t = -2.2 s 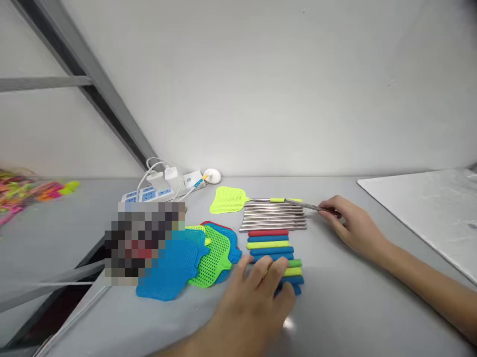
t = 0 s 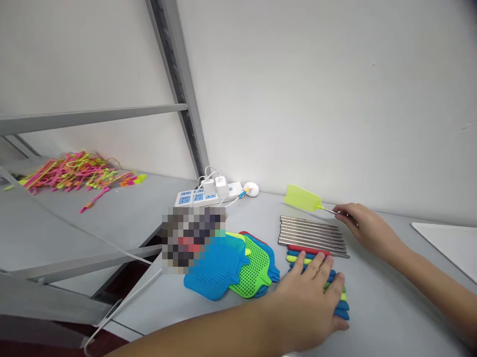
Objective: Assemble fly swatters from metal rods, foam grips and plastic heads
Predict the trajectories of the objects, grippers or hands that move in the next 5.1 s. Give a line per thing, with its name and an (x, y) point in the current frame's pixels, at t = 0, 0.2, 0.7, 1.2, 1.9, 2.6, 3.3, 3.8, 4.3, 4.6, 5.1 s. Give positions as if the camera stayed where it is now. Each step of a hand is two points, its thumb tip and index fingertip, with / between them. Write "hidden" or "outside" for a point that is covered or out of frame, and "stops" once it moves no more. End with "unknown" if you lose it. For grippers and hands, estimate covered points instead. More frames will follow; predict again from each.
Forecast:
neon yellow swatter head: (302, 198) (311, 204) (314, 202) (311, 207) (311, 208) (320, 193) (324, 194) (325, 198) (326, 202) (323, 210) (314, 257)
telescopic metal rod: (333, 211) (341, 217) (344, 216) (339, 217) (339, 217) (350, 214) (360, 218) (357, 220) (360, 224) (359, 229) hidden
stack of blue and green swatter heads: (231, 265) (231, 265) (231, 265) (231, 265) (231, 265) (231, 265) (231, 265) (243, 264) (262, 261) (268, 260) (249, 251)
left hand: (356, 325)/(342, 275) (353, 311)/(343, 269) (358, 315)/(327, 247) (360, 330)/(328, 254) (365, 324)/(327, 256) (356, 298)/(325, 245) outside/(376, 326) (245, 331)/(245, 242) (287, 309)/(278, 242) (294, 305)/(292, 235) (293, 251)/(309, 243)
right hand: (339, 216)/(335, 213) (349, 221)/(343, 217) (353, 221)/(345, 217) (351, 222)/(343, 219) (351, 222)/(343, 219) (356, 218)/(349, 214) (362, 222)/(355, 216) (356, 227)/(353, 222) (358, 230)/(354, 224) (354, 233)/(349, 227) (355, 268)/(338, 252)

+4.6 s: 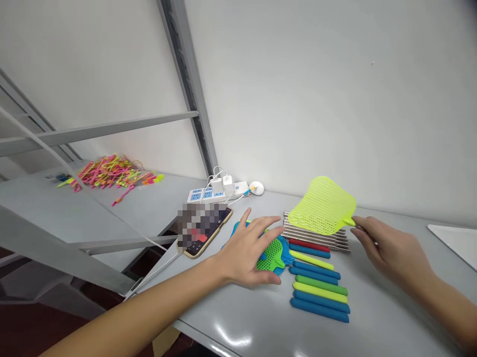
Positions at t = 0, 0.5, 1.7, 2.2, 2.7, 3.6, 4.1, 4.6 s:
neon yellow swatter head: (323, 207) (306, 246) (235, 204) (244, 241) (240, 233) stops
neon yellow foam grip: hidden hidden (440, 252) (441, 254) (425, 272) (340, 257) (381, 276) (450, 308)
telescopic metal rod: (361, 227) hidden (361, 249) (365, 252) (336, 265) (310, 249) (297, 244) (282, 238)
stack of blue and green swatter heads: (265, 250) (252, 245) stops
left hand: (286, 289)/(289, 229) (288, 242)/(301, 234) (234, 187)/(233, 184) (250, 215)/(248, 215) (344, 289)/(320, 282) (303, 247)/(286, 248) (331, 302)/(322, 309) (252, 243)/(243, 259)
right hand: (355, 231)/(350, 224) (351, 262)/(335, 247) (357, 247)/(366, 252) (359, 249)/(366, 254) (353, 286)/(338, 286) (341, 263)/(347, 272) unknown

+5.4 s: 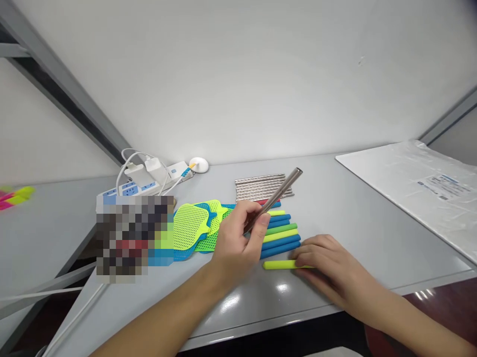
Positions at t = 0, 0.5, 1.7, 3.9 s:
telescopic metal rod: (274, 198) (310, 240) (308, 266) (238, 170)
left hand: (266, 216)/(265, 217) (286, 241)/(281, 241) (288, 253)/(282, 272) (296, 271)/(294, 271)
right hand: (302, 273)/(295, 270) (302, 262)/(298, 262) (327, 243)/(315, 240) (257, 190)/(250, 175)

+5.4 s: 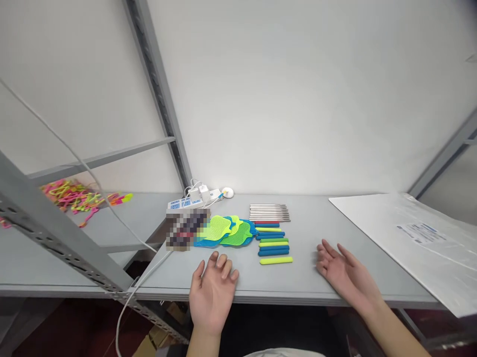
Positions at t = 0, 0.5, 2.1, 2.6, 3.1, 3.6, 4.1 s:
neon yellow foam grip: (276, 261) (276, 261) hidden (238, 251) (244, 254) (259, 261) (236, 266)
telescopic metal rod: (268, 204) (268, 204) (258, 201) (259, 189) (269, 247) (277, 251) (259, 256)
left hand: (212, 259)/(216, 257) (225, 250)/(228, 248) unknown
right hand: (334, 244)/(324, 242) (332, 244)/(324, 243) (262, 204)/(262, 207) (266, 195)/(265, 195) (292, 247)/(282, 247) (283, 258)/(276, 255) (271, 262)/(276, 262)

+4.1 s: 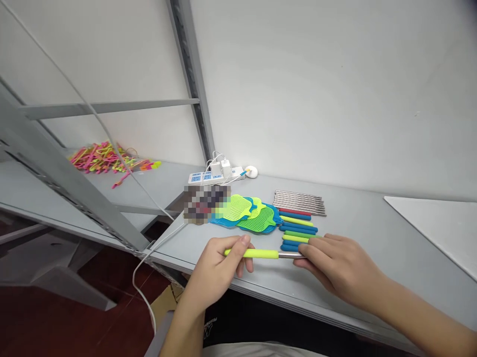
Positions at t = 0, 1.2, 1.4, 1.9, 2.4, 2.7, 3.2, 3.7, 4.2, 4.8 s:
neon yellow swatter head: (235, 207) (231, 213) (238, 218) (422, 146) (385, 251) (398, 257) (399, 259) (386, 258) (391, 268) (405, 304)
neon yellow foam grip: (252, 254) (194, 252) (200, 251) (267, 250) (294, 277) (294, 279) (296, 275) (297, 271) (296, 290) (259, 264)
telescopic metal rod: (290, 255) (207, 220) (214, 219) (295, 223) (329, 261) (332, 265) (328, 268) (325, 265) (330, 281) (317, 274)
left hand: (250, 239)/(255, 265) (211, 243)/(213, 241) (215, 241)/(220, 241) (282, 244)/(288, 247) (308, 277)/(312, 270) (307, 281)/(315, 272) (302, 281)/(309, 269) (298, 274)/(306, 270) (301, 302)/(317, 285) (299, 264)/(311, 273)
right hand: (299, 260)/(306, 263) (230, 232)/(232, 211) (247, 224)/(242, 219) (406, 181)/(395, 182) (380, 260)/(363, 269) (389, 266)/(368, 274) (378, 265)/(362, 275) (359, 258)/(362, 280) (344, 264)/(334, 276) (323, 267)/(319, 288)

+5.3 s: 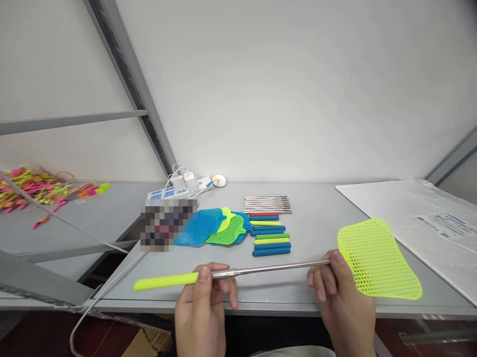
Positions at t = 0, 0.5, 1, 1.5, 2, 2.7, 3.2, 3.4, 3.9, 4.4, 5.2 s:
neon yellow swatter head: (377, 259) (418, 267) (424, 237) hidden hidden outside outside outside outside hidden hidden
neon yellow foam grip: (168, 281) (223, 266) (145, 260) (117, 216) (152, 229) (41, 246) (63, 248) (63, 250) (105, 233) (213, 230) (203, 251)
telescopic metal rod: (268, 269) (304, 267) (274, 246) (303, 203) (318, 216) (254, 215) (261, 219) (256, 221) (307, 216) (359, 213) (338, 234)
left hand: (206, 265)/(223, 268) (255, 259)/(267, 263) (180, 246)/(198, 249) (168, 201)/(192, 205) (183, 218)/(207, 217) (85, 235)/(119, 233) (69, 245)/(107, 243) unknown
right hand: (332, 250)/(329, 261) (305, 263)/(291, 270) (341, 232)/(330, 237) (341, 190)/(323, 200) (335, 204)/(312, 210) (355, 193)/(335, 201) (374, 195)/(348, 205) (384, 195)/(361, 204) (382, 198)/(365, 204) (328, 205)/(311, 215) (277, 245)/(274, 235)

